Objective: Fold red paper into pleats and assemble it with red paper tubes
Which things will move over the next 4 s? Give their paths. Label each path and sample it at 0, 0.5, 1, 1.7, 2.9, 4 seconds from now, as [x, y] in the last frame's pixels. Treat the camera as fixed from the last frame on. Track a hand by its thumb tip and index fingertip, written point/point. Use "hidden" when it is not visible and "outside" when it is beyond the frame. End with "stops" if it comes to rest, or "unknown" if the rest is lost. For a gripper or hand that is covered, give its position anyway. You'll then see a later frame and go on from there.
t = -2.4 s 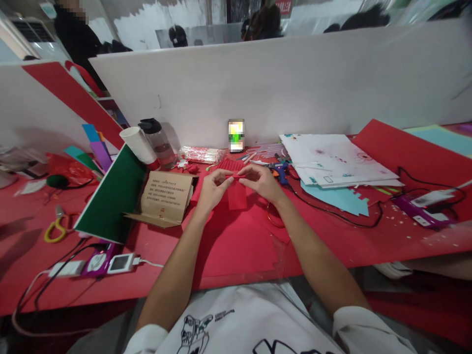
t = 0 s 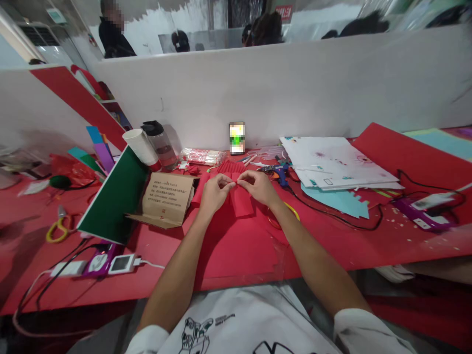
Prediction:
left hand: [234, 183]/[231, 184] [232, 181]/[233, 180] [234, 183]/[236, 179] [235, 183]/[237, 176] [236, 182]/[235, 181] [232, 180]/[234, 179]

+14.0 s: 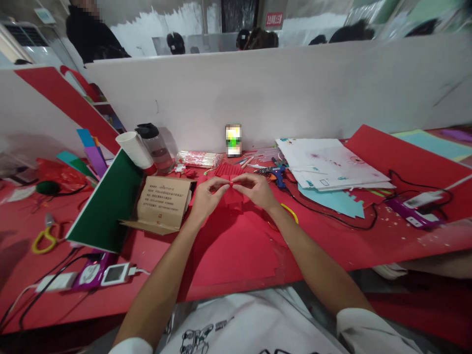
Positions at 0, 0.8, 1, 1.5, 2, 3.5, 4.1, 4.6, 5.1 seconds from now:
left hand: [228, 186]/[230, 185] [231, 189]/[229, 193] [232, 189]/[230, 192] [232, 190]/[229, 196] [232, 190]/[231, 183] [228, 187]/[231, 184] [229, 188]/[232, 185] [229, 188]/[231, 184] [232, 189]/[231, 188]

